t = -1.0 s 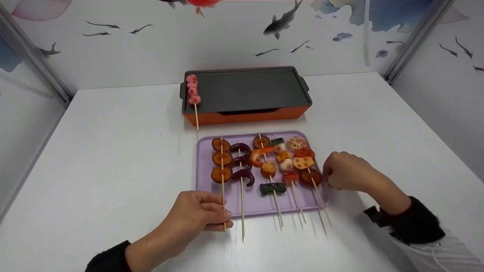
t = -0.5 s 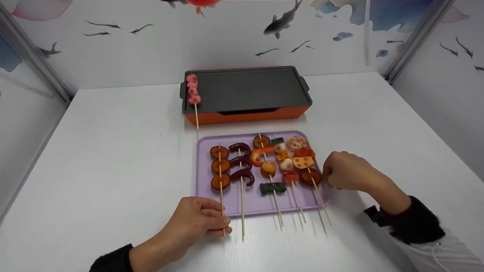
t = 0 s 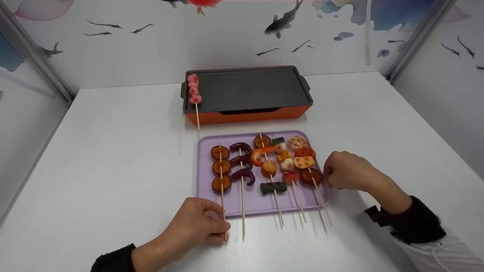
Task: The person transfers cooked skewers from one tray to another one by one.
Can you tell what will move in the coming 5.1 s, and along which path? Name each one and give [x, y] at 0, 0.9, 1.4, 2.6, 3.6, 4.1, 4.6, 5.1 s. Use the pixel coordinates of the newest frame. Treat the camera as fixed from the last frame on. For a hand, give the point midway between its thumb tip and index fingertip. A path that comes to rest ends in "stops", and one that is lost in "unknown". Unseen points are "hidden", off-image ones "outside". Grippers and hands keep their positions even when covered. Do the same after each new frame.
skewer with pink balls: [196, 99] [196, 99] [196, 99] [197, 100] [198, 134] [199, 169] [203, 187] [203, 190]
left hand: [233, 220] [217, 178] [201, 124] [207, 118] [209, 165] [210, 201] [214, 219] [215, 221]

